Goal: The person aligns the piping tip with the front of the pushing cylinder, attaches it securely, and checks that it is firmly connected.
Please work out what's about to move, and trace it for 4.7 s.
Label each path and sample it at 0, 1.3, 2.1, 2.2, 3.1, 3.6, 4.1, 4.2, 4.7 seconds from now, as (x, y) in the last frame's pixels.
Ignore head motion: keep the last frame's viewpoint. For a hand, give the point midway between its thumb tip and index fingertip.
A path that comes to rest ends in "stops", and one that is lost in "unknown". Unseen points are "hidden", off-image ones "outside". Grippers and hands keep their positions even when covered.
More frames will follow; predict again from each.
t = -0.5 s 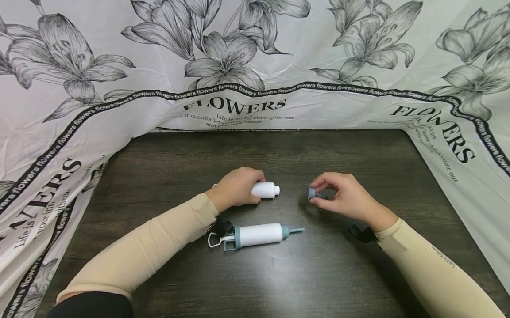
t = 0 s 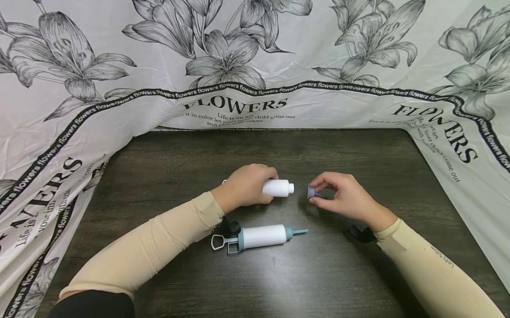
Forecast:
white piping syringe cylinder: (273, 188) (287, 190) stops
left hand: (272, 191) (287, 193) (285, 193) (284, 193) (282, 195) (282, 195) (283, 195) (284, 195) (287, 195)
right hand: (310, 197) (307, 193) (309, 186) (309, 187) (305, 192) (303, 192) (303, 197) (303, 197) (305, 189)

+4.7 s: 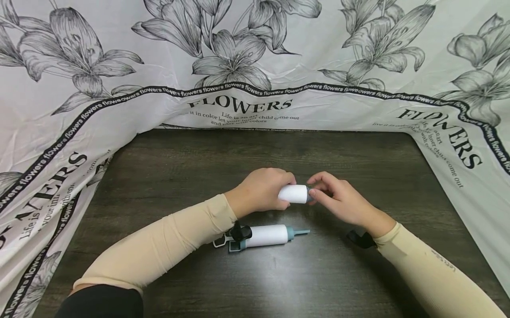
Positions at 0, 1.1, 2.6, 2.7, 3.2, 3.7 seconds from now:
white piping syringe cylinder: (289, 193) (288, 196) (270, 195) (268, 195) stops
grey-blue piping tip: (309, 194) (312, 197) (291, 194) (288, 194) stops
left hand: (290, 196) (289, 198) (271, 199) (268, 199) stops
right hand: (309, 190) (308, 202) (286, 198) (283, 199) stops

